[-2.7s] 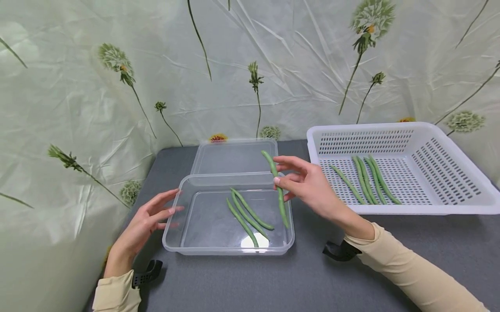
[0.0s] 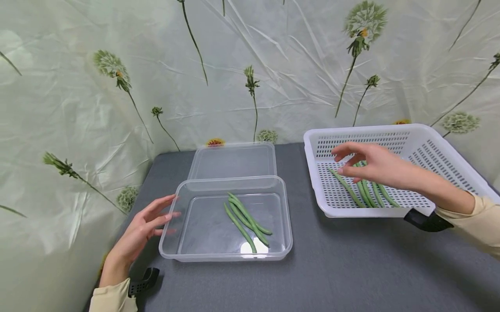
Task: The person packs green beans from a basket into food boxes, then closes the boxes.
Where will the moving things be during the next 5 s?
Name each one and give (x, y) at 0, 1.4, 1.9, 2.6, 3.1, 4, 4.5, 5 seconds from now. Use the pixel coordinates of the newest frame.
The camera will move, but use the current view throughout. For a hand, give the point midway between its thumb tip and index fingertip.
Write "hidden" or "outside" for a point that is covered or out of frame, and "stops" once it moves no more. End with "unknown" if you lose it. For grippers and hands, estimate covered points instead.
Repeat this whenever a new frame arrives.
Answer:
green bean: (346, 186) (346, 187) (349, 187) (351, 167) (349, 162) (321, 173) (281, 191) (260, 207)
right hand: (333, 166) (339, 183) (338, 184) (340, 161) (341, 156) (315, 164) (275, 182) (248, 197)

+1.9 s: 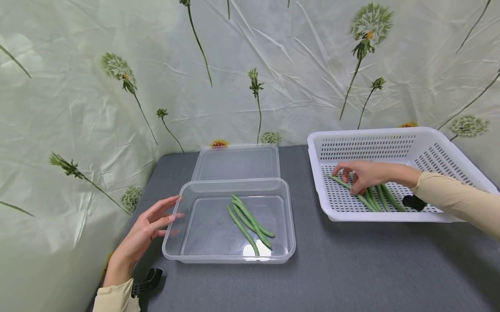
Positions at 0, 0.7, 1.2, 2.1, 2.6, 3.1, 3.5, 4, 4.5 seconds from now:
green bean: (353, 190) (356, 170) (354, 165) (325, 176) (285, 194) (263, 209) (264, 219) stops
right hand: (342, 186) (345, 164) (346, 159) (319, 167) (279, 185) (252, 200) (249, 201) (257, 201) (290, 194)

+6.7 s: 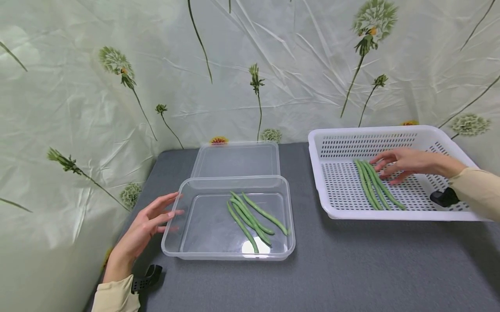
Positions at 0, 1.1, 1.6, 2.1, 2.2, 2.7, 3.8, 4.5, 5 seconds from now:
green bean: (384, 186) (380, 185) (378, 174) (379, 166) (377, 165) (364, 163) (313, 167) (264, 199) (259, 212)
right hand: (377, 169) (366, 170) (367, 161) (368, 151) (366, 151) (356, 148) (312, 151) (257, 185) (247, 195)

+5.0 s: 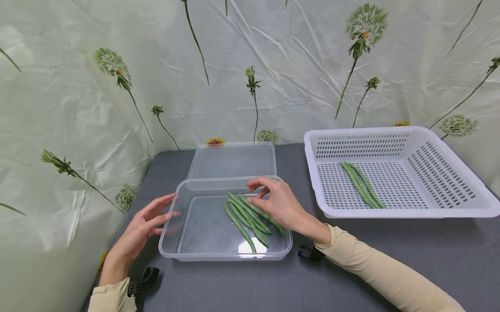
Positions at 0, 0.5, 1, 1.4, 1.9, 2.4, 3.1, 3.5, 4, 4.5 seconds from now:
dark green bean: (367, 185) (367, 185) (367, 185) (367, 185) (367, 185) (367, 185) (368, 184) (374, 176) (383, 165) (381, 158)
right hand: (244, 195) (258, 193) (298, 182) (329, 171) (355, 158) (360, 165) (356, 173) (360, 162) (375, 148) (372, 139)

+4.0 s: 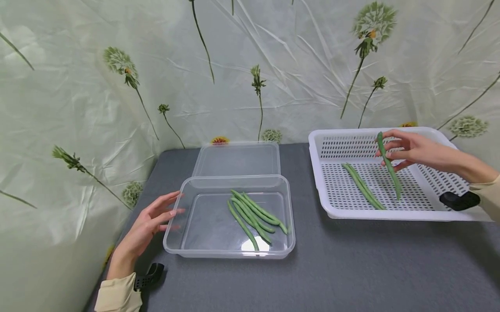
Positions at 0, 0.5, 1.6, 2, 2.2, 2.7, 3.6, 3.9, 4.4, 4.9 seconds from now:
dark green bean: (389, 166) (387, 159) (318, 164) (290, 178) (279, 183) (262, 214) stops
right hand: (381, 148) (378, 139) (307, 145) (275, 157) (263, 166) (259, 169) (336, 156) (344, 160) (358, 175) (356, 178)

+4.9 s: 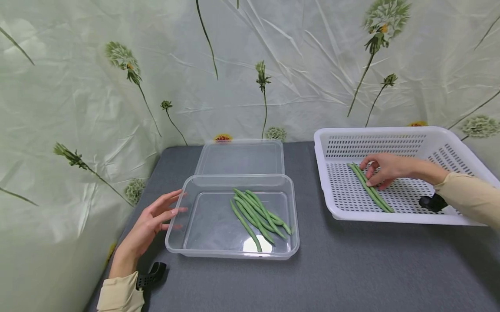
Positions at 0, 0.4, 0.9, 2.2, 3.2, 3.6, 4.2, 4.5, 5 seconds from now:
green bean: (372, 187) (375, 185) (378, 174) (374, 168) (326, 179) (290, 186) (257, 221) (251, 219) (252, 225)
right hand: (363, 178) (363, 176) (367, 167) (363, 156) (320, 168) (286, 175) (244, 208) (239, 211) (243, 207)

